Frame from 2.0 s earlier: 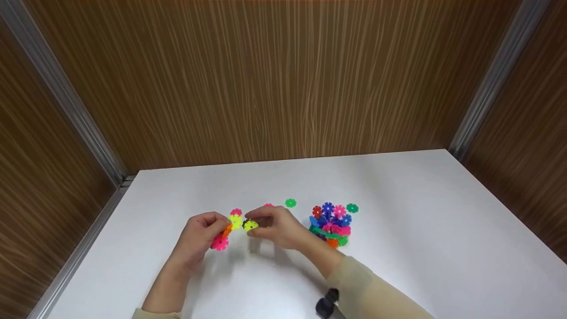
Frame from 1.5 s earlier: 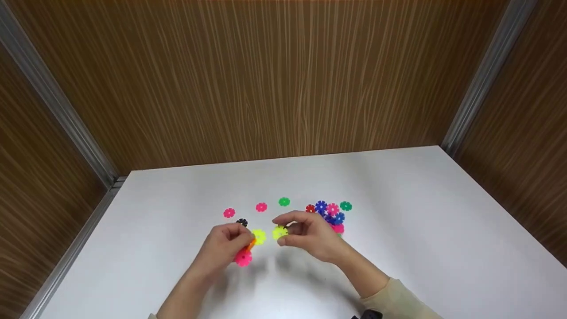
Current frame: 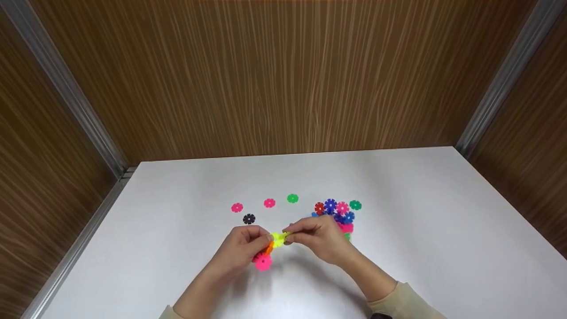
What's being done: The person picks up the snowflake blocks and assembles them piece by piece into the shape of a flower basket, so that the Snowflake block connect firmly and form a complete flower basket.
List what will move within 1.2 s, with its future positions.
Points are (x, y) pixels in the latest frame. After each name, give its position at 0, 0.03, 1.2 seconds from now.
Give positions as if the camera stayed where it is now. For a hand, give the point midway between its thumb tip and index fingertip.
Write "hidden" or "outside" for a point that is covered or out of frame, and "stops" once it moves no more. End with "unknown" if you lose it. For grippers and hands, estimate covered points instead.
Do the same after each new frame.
chain of snowflake blocks (pink, orange, yellow): (268, 250) (269, 250) (218, 223)
yellow snowflake block: (281, 237) (281, 238) (228, 204)
left hand: (278, 239) (278, 239) (226, 202)
right hand: (288, 233) (288, 234) (255, 214)

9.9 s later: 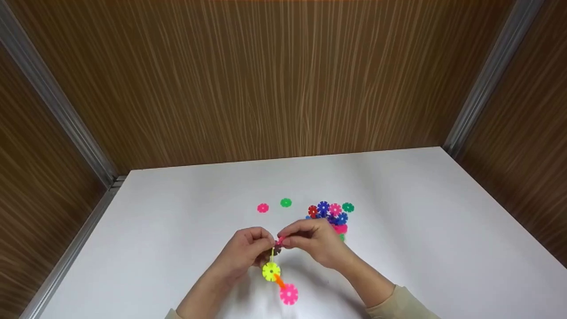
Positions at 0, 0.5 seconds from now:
chain of snowflake blocks (pink, orange, yellow): (279, 281) (250, 256)
yellow snowflake block: (273, 255) (241, 236)
dark brown snowflake block: (275, 249) (242, 227)
pink snowflake block: (280, 241) (249, 217)
left hand: (280, 240) (247, 219)
right hand: (286, 234) (265, 206)

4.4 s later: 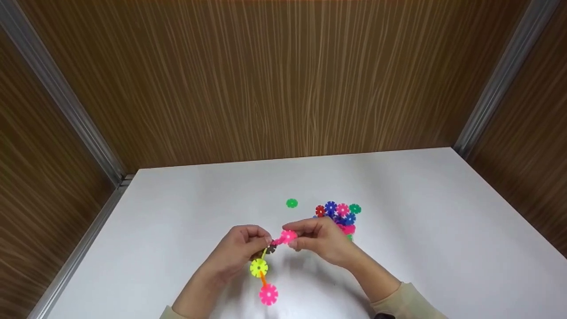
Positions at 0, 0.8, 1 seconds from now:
yellow snowflake block: (264, 254) (256, 262) (249, 256)
dark brown snowflake block: (269, 247) (252, 251) (245, 246)
pink snowflake block: (277, 241) (256, 239) (249, 234)
pink snowflake block: (289, 237) (263, 230) (255, 224)
left hand: (278, 239) (265, 228) (257, 222)
right hand: (291, 234) (281, 219) (278, 205)

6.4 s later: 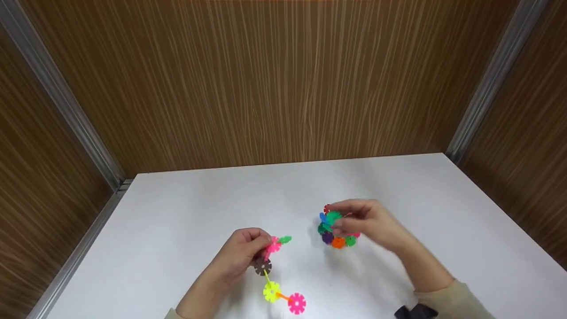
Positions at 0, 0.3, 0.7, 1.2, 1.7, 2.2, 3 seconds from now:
chain of snowflake blocks (pink, orange, yellow): (283, 296) (283, 298) (284, 303) (285, 299) (288, 300) (276, 307) (287, 216)
yellow snowflake block: (267, 276) (267, 277) (269, 282) (270, 279) (273, 280) (268, 284) (297, 197)
dark brown snowflake block: (263, 266) (264, 267) (266, 272) (267, 267) (269, 269) (267, 271) (306, 190)
pink snowflake block: (268, 254) (268, 255) (270, 259) (271, 256) (273, 257) (274, 259) (317, 192)
pink snowflake block: (274, 244) (275, 245) (277, 250) (278, 247) (280, 247) (283, 251) (328, 194)
light green snowflake block: (284, 239) (286, 240) (289, 245) (289, 242) (291, 244) (293, 251) (335, 203)
dark green snowflake block: (333, 218) (304, 239) (302, 240) (303, 238) (302, 240) (305, 251) (342, 213)
left hand: (278, 241) (279, 240) (282, 246) (283, 243) (286, 244) (289, 246) (291, 222)
right hand: (338, 214) (307, 234) (305, 238) (305, 235) (304, 238) (309, 245) (349, 209)

